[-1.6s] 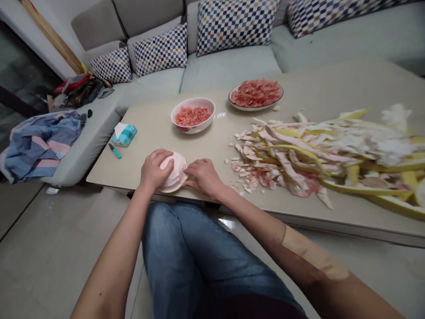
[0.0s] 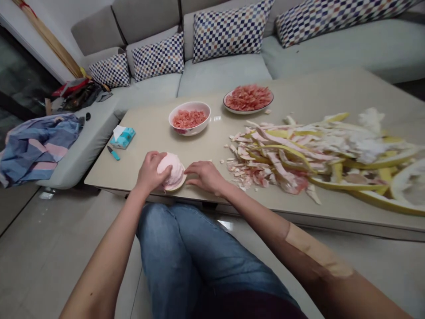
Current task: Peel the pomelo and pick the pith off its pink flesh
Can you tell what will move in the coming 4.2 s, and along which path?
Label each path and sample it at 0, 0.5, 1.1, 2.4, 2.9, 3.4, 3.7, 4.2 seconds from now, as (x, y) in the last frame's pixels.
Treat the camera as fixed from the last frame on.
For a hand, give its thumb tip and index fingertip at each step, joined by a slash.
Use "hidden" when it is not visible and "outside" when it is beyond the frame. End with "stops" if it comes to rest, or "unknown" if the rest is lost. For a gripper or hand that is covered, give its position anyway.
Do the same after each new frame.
partly peeled pink pomelo: (171, 170) (170, 170) (170, 171) (170, 170) (169, 171) (169, 171) (170, 172) (163, 176)
left hand: (168, 166)/(166, 155) (164, 162)/(166, 155) (164, 162)/(166, 155) (163, 162)/(164, 155) (163, 162)/(164, 155) (162, 164)/(165, 156) (164, 163)/(165, 156) (159, 184)/(160, 167)
right hand: (185, 182)/(184, 174) (178, 189)/(182, 184) (174, 190)/(175, 188) (176, 189)/(173, 190) (178, 191)/(176, 194) (209, 174)/(205, 169) (183, 186)/(181, 176) (182, 182)/(180, 169)

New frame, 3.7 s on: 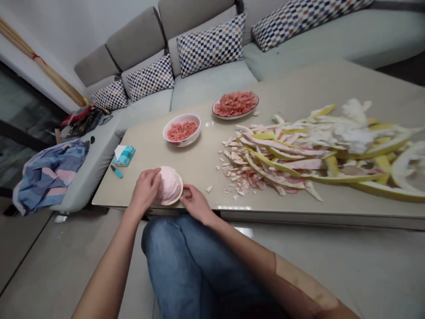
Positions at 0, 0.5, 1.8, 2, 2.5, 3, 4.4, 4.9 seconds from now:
partly peeled pink pomelo: (168, 185) (162, 190) (153, 191) (153, 191) (153, 191) (154, 191) (151, 188) (147, 189)
left hand: (161, 177)/(162, 171) (159, 198)/(158, 182) (152, 197)/(147, 179) (152, 196)/(147, 179) (152, 196)/(146, 179) (153, 195)/(147, 178) (147, 191)/(139, 177) (144, 194)/(135, 180)
right hand: (182, 197)/(180, 188) (182, 194)/(178, 181) (169, 191)/(167, 184) (170, 191)/(169, 185) (168, 193)/(168, 186) (168, 192)/(169, 188) (165, 215)/(168, 215) (221, 165)/(221, 153)

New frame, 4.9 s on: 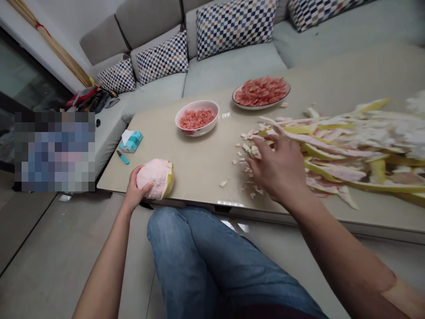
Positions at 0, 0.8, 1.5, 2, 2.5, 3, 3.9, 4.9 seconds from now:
partly peeled pink pomelo: (155, 178) (161, 179) (155, 179) (154, 178) (164, 177) (175, 177) (171, 181) (173, 181)
left hand: (152, 183)/(143, 167) (159, 183)/(152, 165) (152, 181)/(144, 166) (149, 180)/(142, 166) unknown
right hand: (243, 158)/(245, 145) (177, 175)/(181, 174) (198, 185)/(196, 184) (203, 181)/(199, 172) (168, 186)/(168, 175) (185, 188)/(182, 177) (174, 187)/(172, 177) (177, 189)/(178, 183)

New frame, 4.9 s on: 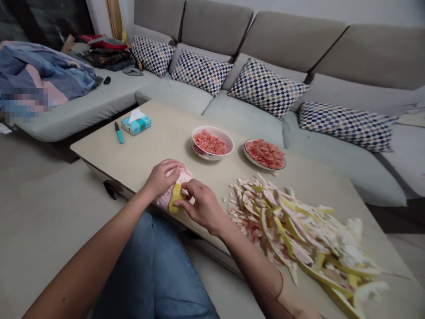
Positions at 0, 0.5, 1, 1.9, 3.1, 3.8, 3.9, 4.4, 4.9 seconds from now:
partly peeled pink pomelo: (174, 190) (175, 188) (173, 189) (176, 189) (176, 174) (173, 175) (172, 175) (173, 173) (171, 172)
long strip of pale pink pith: hidden (185, 189) (183, 205) (183, 218) (186, 194) (185, 209) (186, 209) (181, 216) (179, 203)
left hand: (179, 169)/(184, 168) (178, 167)/(183, 167) (178, 168)/(183, 169) (180, 167)/(183, 168) (183, 164)/(182, 153) (180, 164)/(178, 152) (179, 163)/(176, 151) (179, 161)/(176, 151) (174, 155)/(171, 149)
right hand: (175, 200)/(180, 195) (179, 206)/(183, 198) (178, 208)/(178, 209) (180, 211)/(175, 211) (178, 193)/(178, 188) (181, 197)/(176, 194) (181, 195)/(175, 190) (179, 199)/(175, 201) (177, 187)/(172, 186)

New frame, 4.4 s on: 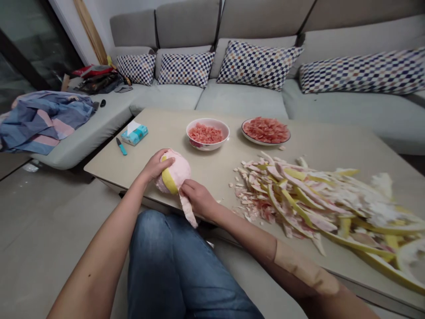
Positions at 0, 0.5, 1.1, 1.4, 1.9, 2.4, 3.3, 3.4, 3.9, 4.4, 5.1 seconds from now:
partly peeled pink pomelo: (173, 172) (170, 171) (168, 170) (168, 170) (167, 172) (175, 179) (180, 175) (181, 176) (178, 177) (176, 177) (172, 177)
long strip of pale pink pith: (188, 209) (183, 197) (199, 213) (254, 212) hidden hidden hidden hidden hidden hidden hidden
left hand: (174, 159)/(171, 152) (169, 155)/(167, 151) (163, 154)/(164, 152) (164, 154)/(164, 151) (162, 157)/(159, 152) (166, 161)/(171, 163) (182, 165)/(185, 156) (183, 167)/(184, 158) (176, 166)/(178, 158) (174, 167)/(176, 158) (165, 163)/(167, 157)
right hand: (183, 194)/(179, 196) (179, 184)/(174, 183) (187, 192)/(192, 198) (226, 184)/(235, 190) (189, 195)/(189, 186) (182, 194)/(178, 184) (189, 182)/(196, 186) (189, 182)/(194, 189) (188, 186)/(190, 185) (186, 183)/(188, 186) (236, 172)/(236, 175)

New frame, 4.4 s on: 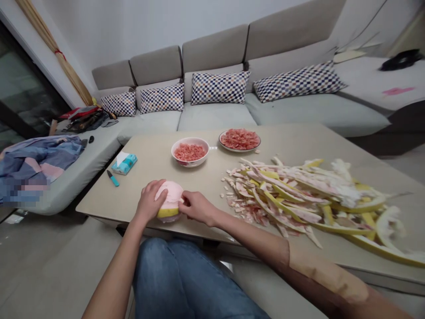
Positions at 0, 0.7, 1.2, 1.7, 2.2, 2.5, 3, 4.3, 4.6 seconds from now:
left hand: (165, 190)/(166, 181) (156, 188)/(158, 182) (157, 189)/(157, 182) (159, 194)/(156, 185) (159, 192)/(160, 185) (156, 192)/(158, 185) (156, 192)/(157, 186) (159, 192)/(158, 185) (159, 190)/(158, 185)
right hand: (178, 205)/(181, 207) (220, 185)/(220, 188) (194, 208)/(193, 204) (182, 211)/(181, 200) (178, 214)/(179, 205) (178, 211)/(177, 209) (178, 215)/(179, 208) (177, 216)/(181, 210) (177, 214)/(180, 212)

